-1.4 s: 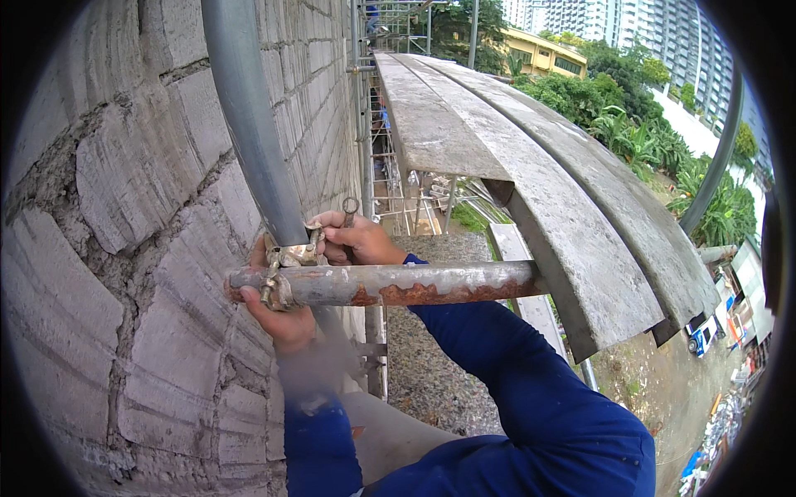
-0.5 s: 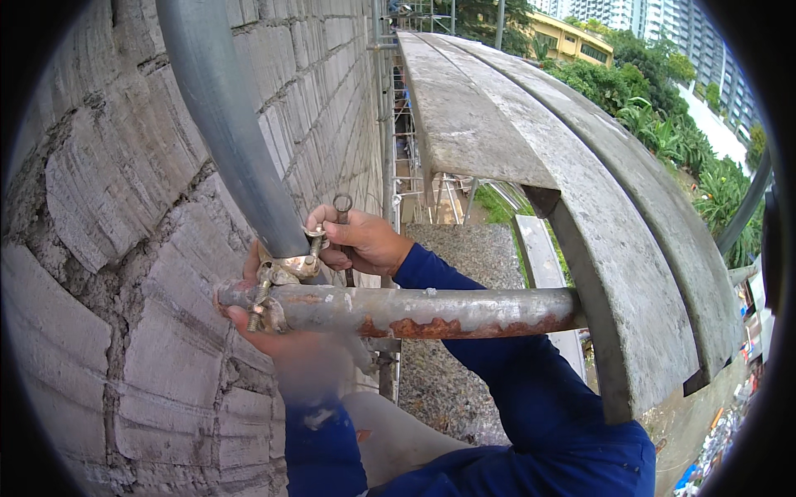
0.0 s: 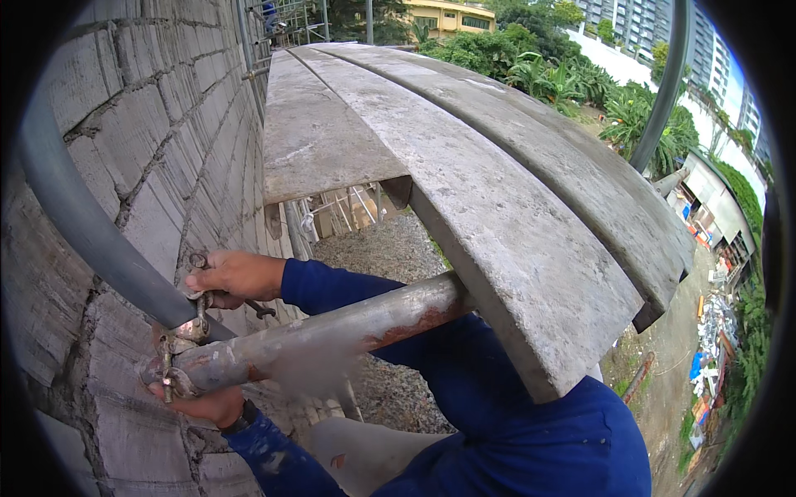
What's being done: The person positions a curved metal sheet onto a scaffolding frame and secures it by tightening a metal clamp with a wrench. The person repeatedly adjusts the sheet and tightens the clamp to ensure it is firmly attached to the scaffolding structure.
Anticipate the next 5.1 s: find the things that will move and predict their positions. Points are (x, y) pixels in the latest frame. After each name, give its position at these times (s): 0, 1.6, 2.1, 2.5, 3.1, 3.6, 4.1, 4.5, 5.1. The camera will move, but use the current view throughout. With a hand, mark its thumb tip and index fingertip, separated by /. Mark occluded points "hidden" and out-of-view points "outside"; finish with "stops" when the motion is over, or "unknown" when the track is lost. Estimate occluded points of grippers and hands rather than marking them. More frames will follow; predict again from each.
metal combination wrench: (231, 287) (240, 286) (355, 314) (319, 311) (249, 302) (258, 294) (262, 258) (266, 261) (338, 329)
left hand: (152, 386)/(156, 342) (153, 388)/(155, 333) (152, 386)/(165, 318) (153, 384)/(164, 316) (150, 385)/(163, 316) (151, 387)/(163, 317) (153, 381)/(162, 315) (155, 380)/(165, 313) (150, 384)/(160, 318)
right hand: (187, 275)/(199, 293) (192, 277)/(216, 290) (349, 338)/(345, 341) (336, 337)/(327, 334) (252, 309)/(234, 303) (284, 302)/(255, 292) (310, 237)/(295, 229) (310, 239)/(292, 239) (383, 330)/(377, 327)

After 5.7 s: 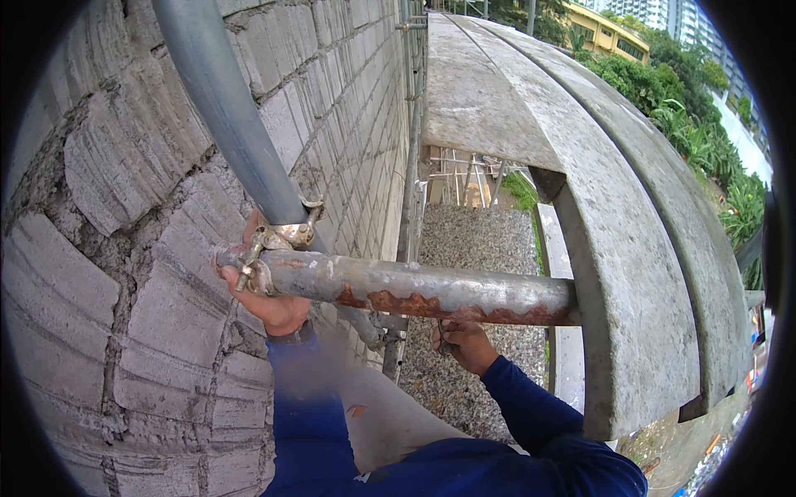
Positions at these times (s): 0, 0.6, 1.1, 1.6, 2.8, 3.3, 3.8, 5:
metal combination wrench: (442, 337) (429, 324) (404, 255) (345, 232) (357, 227) (342, 232) (381, 201) (371, 223)
right hand: (447, 335)/(438, 326) (429, 334)/(425, 331) (403, 282)/(396, 275) (341, 238)/(331, 228) (357, 240)/(357, 237) (339, 244)/(336, 230) (401, 212)/(403, 206) (386, 241)/(387, 232)

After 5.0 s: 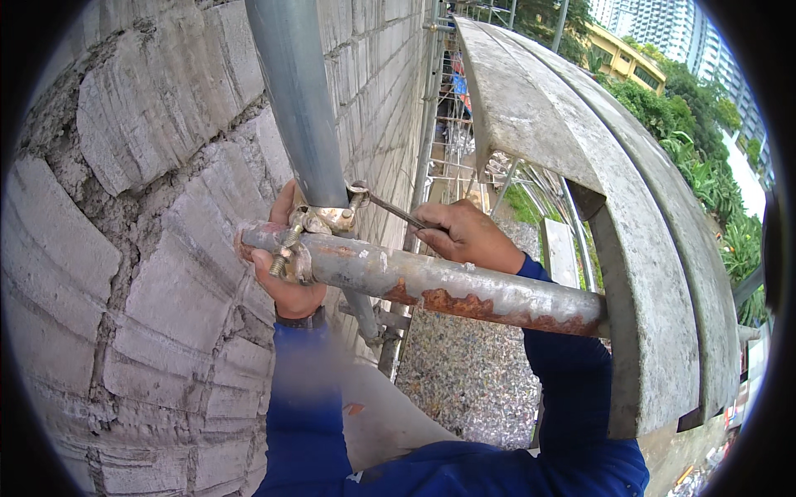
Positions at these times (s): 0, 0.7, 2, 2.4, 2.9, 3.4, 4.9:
metal combination wrench: (407, 216) (391, 223) (367, 220) (391, 219) (432, 192) (379, 219) (374, 220)
left hand: (249, 249)/(295, 182) (252, 248)/(297, 182) (245, 251)/(291, 186) (240, 248)/(280, 188) (252, 253)/(296, 182) (252, 248)/(298, 188) outside
right hand: (420, 237)/(421, 228) (388, 240)/(395, 233) (365, 234)/(372, 224) (404, 238)/(404, 230) (437, 218)/(441, 212) (366, 233)/(378, 225) (367, 237)/(377, 233)

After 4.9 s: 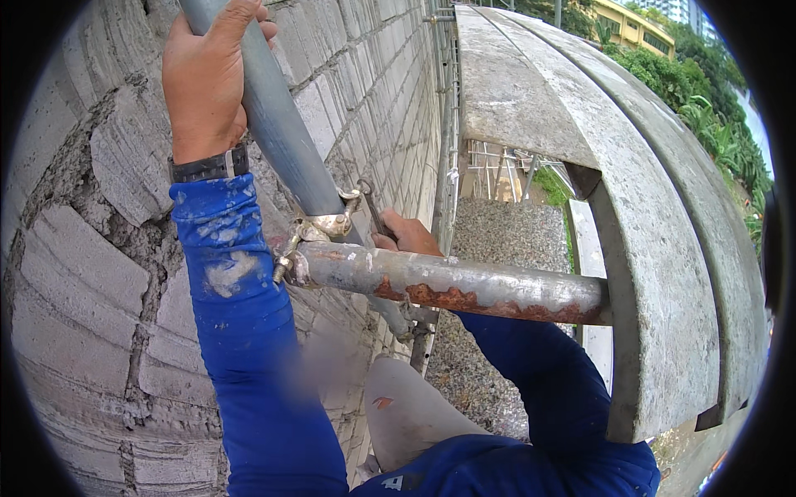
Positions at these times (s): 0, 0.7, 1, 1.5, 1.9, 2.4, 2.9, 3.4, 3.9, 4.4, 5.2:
metal combination wrench: (379, 221) (370, 223) (371, 222) (403, 215) (445, 179) (379, 225) (394, 222) (440, 173) (379, 224) (384, 226) (430, 173)
left hand: outside/(239, 3) outside outside/(237, 1) (245, 3)/(233, 9) outside outside stops
right hand: (375, 238)/(384, 232) (365, 237)/(375, 230) (371, 238)/(377, 227) (417, 235)/(418, 228) (455, 200)/(458, 195) (376, 242)/(384, 234) (407, 239)/(412, 232) (447, 201)/(448, 198) (377, 235)/(377, 232) (381, 236)/(380, 233) (442, 198)/(446, 197)

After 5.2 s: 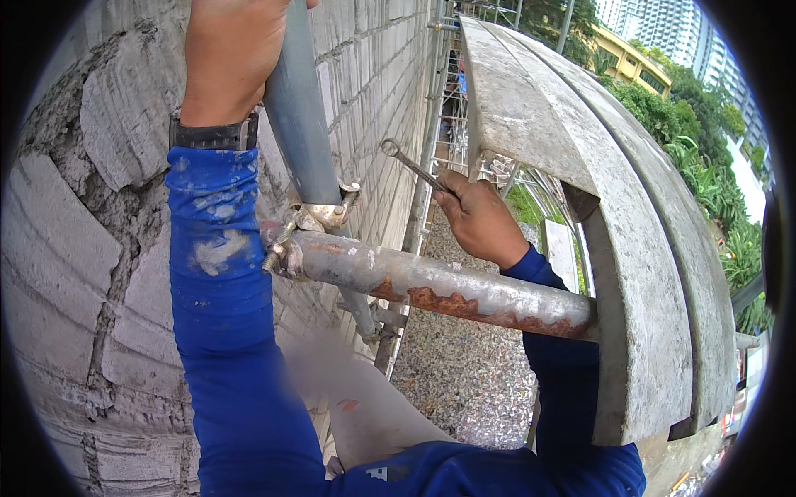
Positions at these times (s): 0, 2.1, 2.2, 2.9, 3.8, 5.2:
metal combination wrench: (425, 176) (378, 213) (381, 213) (362, 219) (391, 213) (373, 216)
right hand: (434, 204)/(438, 202) (387, 231)/(395, 235) (379, 230)/(387, 235) (352, 226)/(356, 230) (395, 232)/(399, 233) (370, 224)/(380, 234)

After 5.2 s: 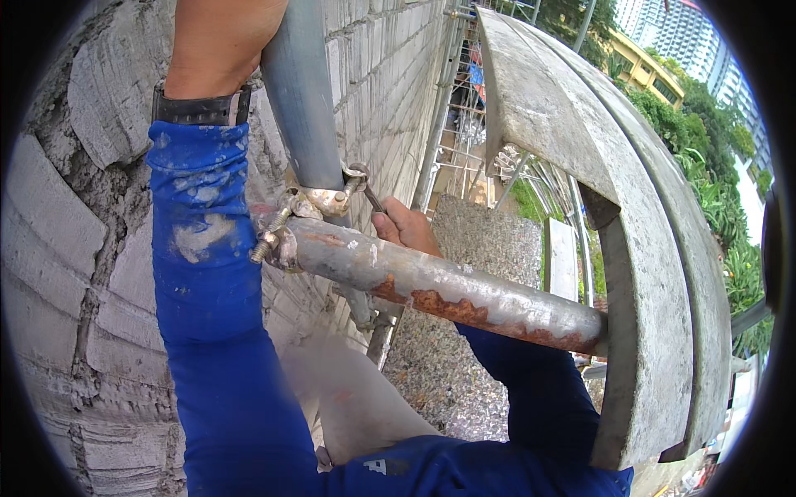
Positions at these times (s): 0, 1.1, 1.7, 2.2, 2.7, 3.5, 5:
metal combination wrench: (377, 205) (375, 207) (372, 207) (379, 207) (399, 200) (353, 201) (401, 220)
right hand: (373, 214)/(383, 224) (368, 216)/(374, 223) (380, 214)/(375, 241) (385, 223)/(400, 231) (398, 213)/(407, 228) (342, 200)/(332, 184) (405, 234)/(420, 236)

